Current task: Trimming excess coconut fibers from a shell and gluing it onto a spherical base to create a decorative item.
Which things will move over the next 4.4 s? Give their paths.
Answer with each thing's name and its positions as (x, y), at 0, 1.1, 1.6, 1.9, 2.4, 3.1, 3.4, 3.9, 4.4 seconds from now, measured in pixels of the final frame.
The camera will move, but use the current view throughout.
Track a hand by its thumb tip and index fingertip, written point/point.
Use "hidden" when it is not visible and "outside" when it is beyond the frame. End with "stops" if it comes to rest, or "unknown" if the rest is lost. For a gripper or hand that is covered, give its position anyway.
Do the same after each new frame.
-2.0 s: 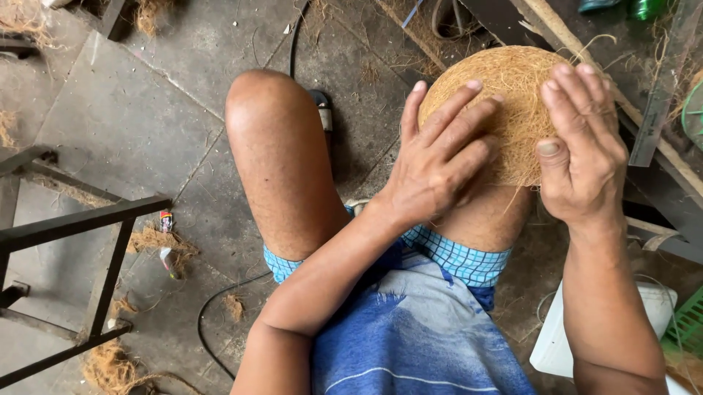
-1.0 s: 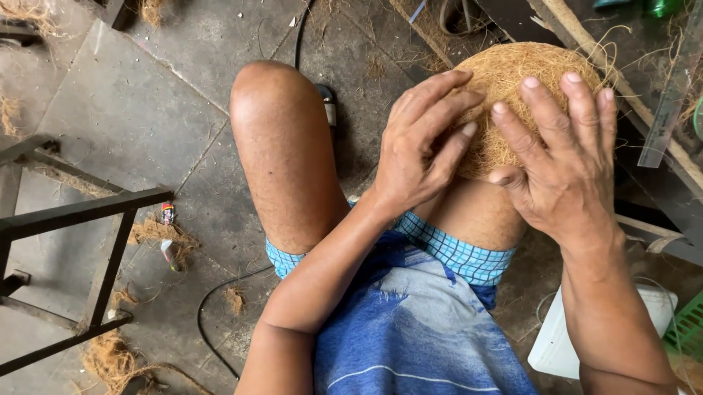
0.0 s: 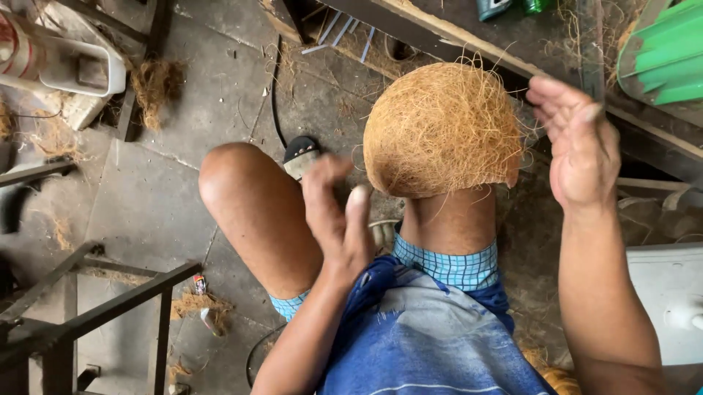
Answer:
coconut fiber dome shell: (443, 129) (228, 101) (158, 93) (90, 10) outside hidden hidden hidden hidden
left hand: (363, 188)/(357, 166) (228, 165)/(223, 114) (114, 136)/(164, 74) (114, 47)/(164, 14) outside unknown
right hand: (591, 111)/(545, 84) (331, 60)/(315, 18) (206, 153)/(129, 67) (137, 61)/outside outside unknown

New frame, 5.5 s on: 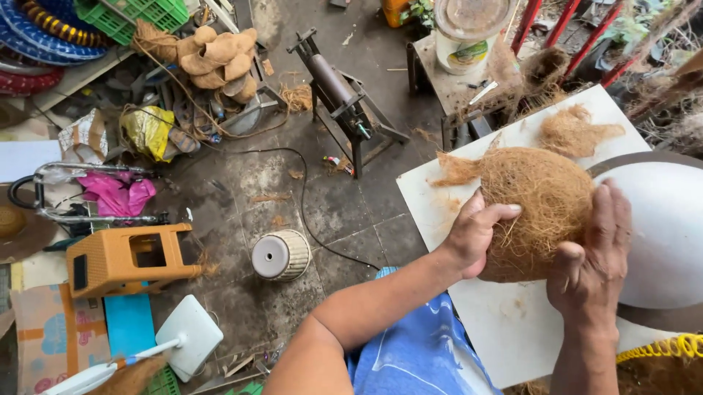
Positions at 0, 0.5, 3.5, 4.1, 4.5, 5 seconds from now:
coconut fiber dome shell: (536, 211) (613, 273) outside outside outside outside
left hand: (516, 209)/(515, 184) (579, 262)/(563, 228) outside outside outside outside
right hand: (568, 252)/(597, 190) (698, 338)/(700, 255) outside outside outside outside

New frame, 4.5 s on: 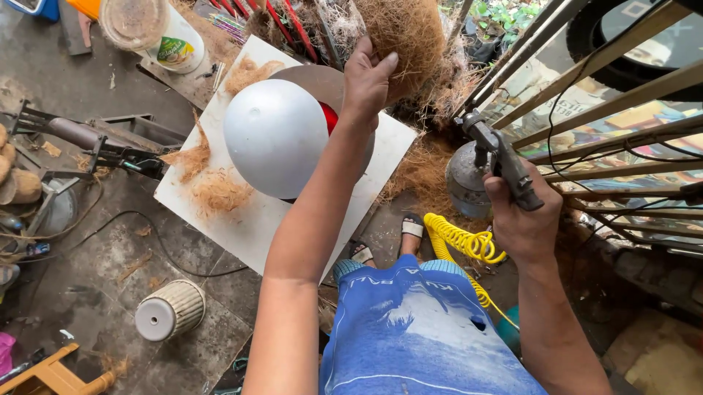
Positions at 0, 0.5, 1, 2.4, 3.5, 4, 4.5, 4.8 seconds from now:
coconut fiber dome shell: (401, 42) (400, 52) (404, 56) (410, 67) (416, 64) (404, 72) (390, 80) (388, 87)
metal spray gun with canister: (485, 167) (483, 163) (482, 161) (495, 161) (511, 148) (498, 162) (486, 169) (481, 172)
left hand: (394, 54)/(392, 37) (399, 62)/(397, 43) (406, 69)/(383, 49) (401, 75)/(400, 60) (390, 87)/(413, 79) (378, 86)/(387, 61) (373, 87)/(367, 73) (383, 93)/(350, 84)
right hand: (489, 181)/(495, 160) (492, 174)/(498, 160) (484, 170)/(492, 152) (500, 171)/(502, 156) (515, 158)/(517, 149) (504, 172)/(504, 160) (488, 181)/(490, 161) (482, 184)/(482, 167)

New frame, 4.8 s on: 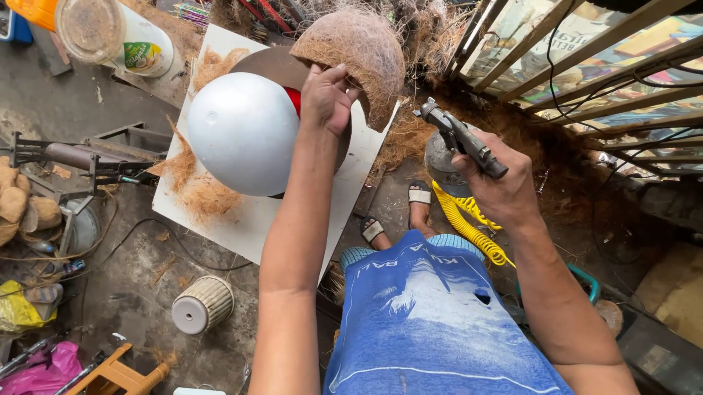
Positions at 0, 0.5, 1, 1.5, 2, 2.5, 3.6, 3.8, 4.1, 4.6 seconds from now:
coconut fiber dome shell: (354, 60) (365, 62) (376, 52) (376, 51) (373, 60) (375, 49) (329, 49) (319, 53) (328, 60) (341, 63)
metal spray gun with canister: (455, 148) (461, 136) (465, 128) (486, 121) (482, 109) (483, 103) outside outside outside outside
left hand: (347, 70)/(313, 64) (373, 77)/(353, 61) (389, 78)/(374, 83) (363, 87)/(359, 66) (352, 87)/(343, 76) (352, 71)/(339, 74) (318, 76)/(299, 45) (322, 79)/(315, 59) (328, 82)/(320, 73) (304, 79)/(329, 62)
right hand: (455, 163)/(457, 141) (458, 156)/(468, 120) (463, 149)/(467, 118) (490, 119)/(498, 123) (487, 111)/(495, 117) (484, 105)/(492, 105) outside outside outside outside

